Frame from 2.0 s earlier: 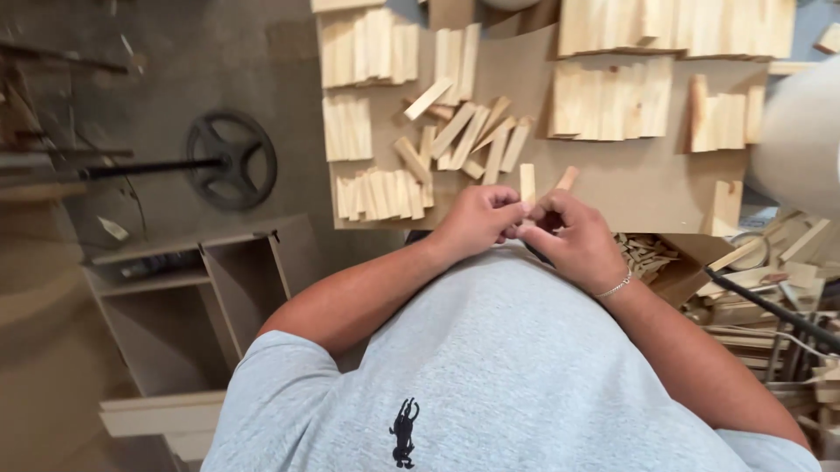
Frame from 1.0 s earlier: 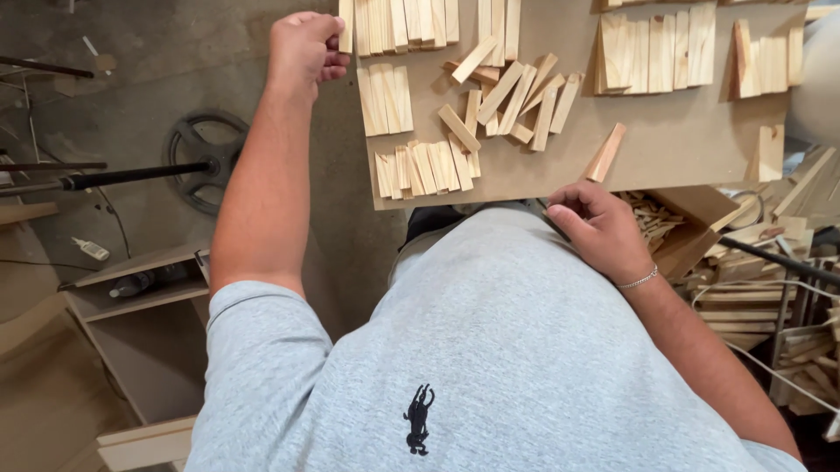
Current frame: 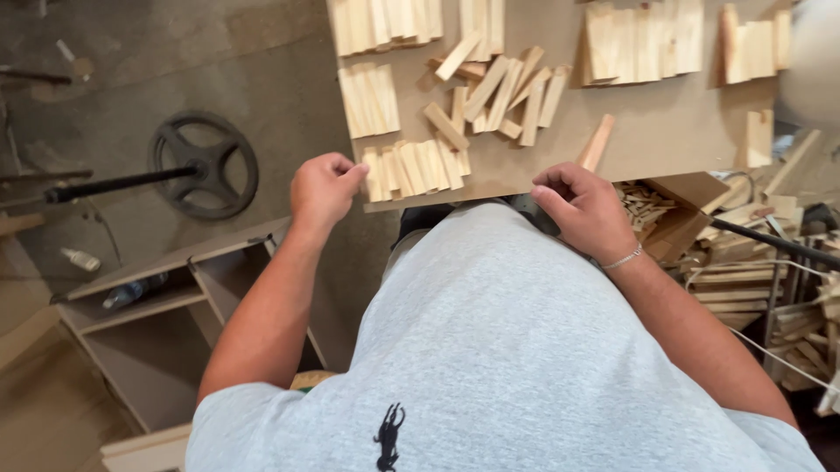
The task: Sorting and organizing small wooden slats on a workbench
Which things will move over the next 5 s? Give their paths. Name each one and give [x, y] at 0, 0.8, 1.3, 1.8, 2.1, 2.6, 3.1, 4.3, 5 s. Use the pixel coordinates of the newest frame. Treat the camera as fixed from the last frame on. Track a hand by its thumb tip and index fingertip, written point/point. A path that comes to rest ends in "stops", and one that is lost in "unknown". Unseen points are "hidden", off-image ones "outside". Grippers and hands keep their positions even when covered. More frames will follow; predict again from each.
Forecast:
wooden slat with brown streak: [445, 126] [464, 126] [536, 159] [678, 146] [744, 141] [734, 144] stops
pale wooden slat: [532, 113] [532, 113] [532, 113] [532, 113] [532, 113] [532, 113] [532, 113] [532, 112] [650, 147]
pale wooden slat: [486, 88] [486, 88] [486, 88] [486, 88] [486, 88] [486, 88] [486, 88] [487, 78] [553, 146]
left hand: [363, 170]/[358, 176] [447, 139]/[451, 121] [536, 166]/[527, 161] [561, 158]/[556, 152] [589, 155]/[586, 155] [608, 141]/[611, 132] [750, 333]/[759, 240] [486, 104]/[475, 102] [543, 161]/[553, 131]
right hand: [535, 190]/[536, 182] [550, 187]/[548, 179] [557, 186]/[559, 164] [678, 174]/[691, 170] [735, 169]/[747, 169] [725, 164]/[777, 158] [652, 159]/[682, 135] [508, 148]/[532, 142] [646, 175]/[646, 167]

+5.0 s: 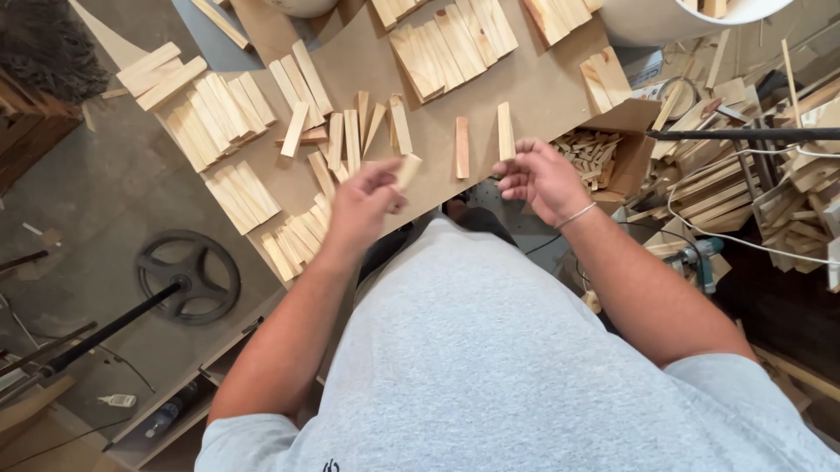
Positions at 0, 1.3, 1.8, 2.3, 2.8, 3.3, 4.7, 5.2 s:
pale wooden slat: [505, 131] [479, 145] stops
pale wooden slat: [406, 174] [448, 174] [463, 177] [483, 187] [494, 142] stops
left hand: [398, 193]/[399, 162] [443, 177]/[453, 165] [453, 186]/[458, 163] [456, 180]/[465, 179] [477, 189]/[476, 157] [478, 186]/[476, 158] stops
right hand: [516, 156]/[515, 147] [487, 146]/[485, 139] [474, 173]/[466, 164] [500, 180]/[488, 185] [503, 151]/[505, 149] [507, 164]/[500, 151] [496, 156]/[495, 150] [493, 162]/[500, 148]

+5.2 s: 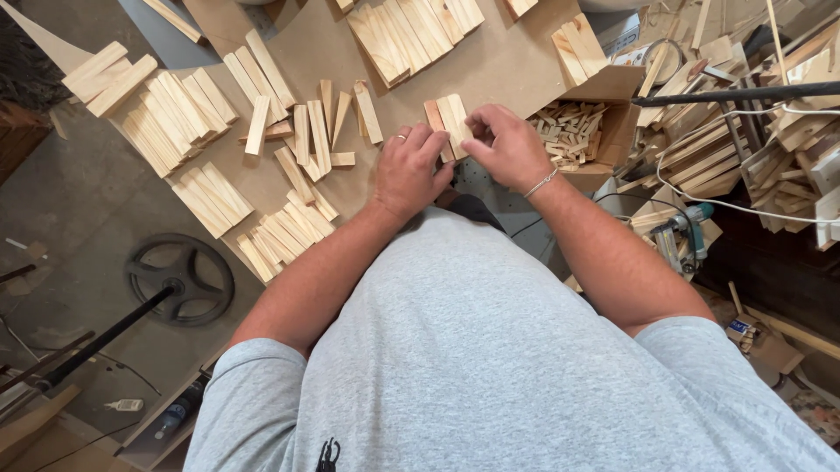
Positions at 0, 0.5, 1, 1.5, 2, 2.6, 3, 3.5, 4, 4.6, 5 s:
reddish wooden slat: [436, 127] [415, 133] stops
pale wooden slat: [369, 114] [369, 114] [369, 114] [370, 125] [420, 144] [430, 136] [431, 134] [428, 116] outside hidden hidden
knotty wooden slat: hidden hidden [348, 125] [352, 129] [394, 155] [407, 161] [420, 147] [411, 140] [358, 163] [396, 160] [427, 148]
left hand: [452, 163]/[446, 141] [436, 178]/[429, 156] [339, 176]/[332, 178] [333, 162]/[321, 166] [406, 163]/[391, 146] [407, 164]/[410, 162] [423, 159]/[424, 150] [413, 152]/[418, 149] [344, 154]/[372, 148] [390, 148]/[395, 143] [424, 138]/[422, 147]
right hand: [465, 143]/[471, 127] [537, 54]/[553, 46] [452, 63]/[435, 46] [370, 103]/[368, 99] [433, 147]/[432, 137] [456, 164]/[453, 152] [446, 168]/[449, 151] [445, 131]/[454, 124] outside [406, 144]/[404, 146] [440, 157]/[433, 144]

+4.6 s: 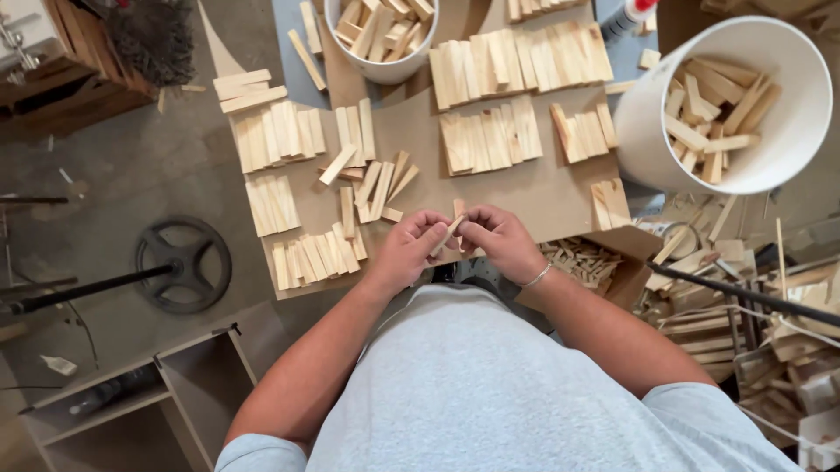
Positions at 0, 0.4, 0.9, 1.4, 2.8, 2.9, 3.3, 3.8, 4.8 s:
knotty wooden slat: [448, 235] [472, 235] [478, 229] [475, 223] [604, 209] stops
tan wooden slat: [403, 182] [403, 182] [403, 182] [403, 182] [403, 182] [403, 182] [403, 182] [403, 182] [472, 228]
left hand: [446, 224]/[450, 222] [473, 227]/[468, 233] [477, 268]/[475, 231] [474, 249]/[474, 236] [471, 253]/[465, 233] [470, 253]/[465, 234] [469, 260]/[466, 234] [421, 227]/[411, 219] [475, 266]/[469, 240]
right hand: [460, 226]/[457, 226] [481, 246]/[479, 234] [485, 232]/[486, 229] [478, 241]/[484, 226] [599, 222]/[625, 197] [592, 227]/[624, 192] [608, 218]/[635, 190] [584, 221]/[582, 217] [479, 240]/[479, 234]

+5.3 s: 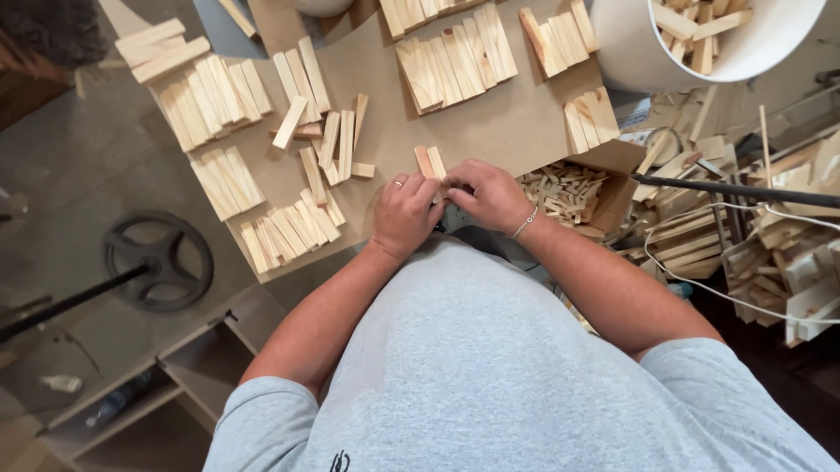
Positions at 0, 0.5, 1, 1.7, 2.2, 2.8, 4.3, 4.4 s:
tan wooden slat: [437, 165] [439, 172] [561, 129] [560, 130] [560, 130] [560, 130] hidden hidden
tan wooden slat: [358, 118] [358, 118] [358, 118] [358, 118] [358, 118] [354, 126] [546, 137] [546, 137]
long pale wooden slat: [345, 144] [345, 144] [345, 144] [345, 144] [345, 144] [345, 137] [430, 171] [435, 178]
left hand: [442, 194]/[436, 189] [427, 209]/[419, 200] [410, 201]/[401, 187] [325, 157]/[317, 150] [304, 157]/[294, 151] [352, 155]/[332, 156] [427, 187]/[412, 179] [430, 197]/[416, 190]
right hand: [448, 192]/[443, 184] [441, 202]/[453, 194] [559, 157]/[568, 155] [552, 157]/[626, 118] [539, 163]/[598, 120] [359, 107]/[356, 101] [541, 167]/[559, 174] [503, 185]/[520, 175]

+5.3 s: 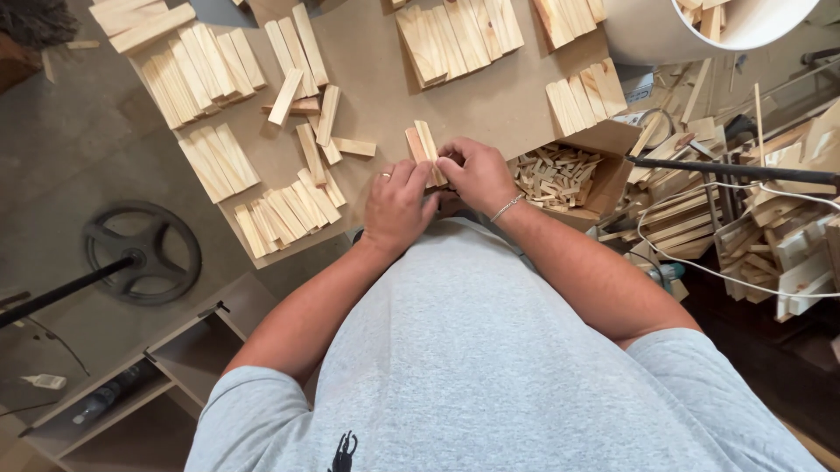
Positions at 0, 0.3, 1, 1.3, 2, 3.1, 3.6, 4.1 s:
reddish wooden slat: [417, 149] [418, 152] [411, 160] [412, 161] [408, 172] stops
long pale wooden slat: [429, 149] [431, 152] [445, 146] [473, 83] [461, 31] hidden hidden hidden
pale wooden slat: [328, 114] [328, 114] [328, 114] [328, 114] [328, 114] [328, 114] [323, 128] [411, 138]
light cream wooden slat: [286, 96] [286, 96] [286, 96] [286, 96] [286, 96] [286, 96] [284, 91] [345, 173]
left hand: [436, 195]/[431, 167] [439, 187]/[432, 170] [434, 192]/[424, 181] [434, 192]/[424, 182] [435, 191]/[422, 180] [404, 181]/[392, 177] [295, 113]/[273, 115] [332, 185]/[341, 192]
right hand: [441, 158]/[441, 156] [447, 166]/[441, 156] [450, 171]/[464, 156] [472, 122]/[483, 108] [465, 52]/[461, 62] [362, 122]/[338, 104] [336, 125]/[332, 110] [425, 152]/[426, 144]

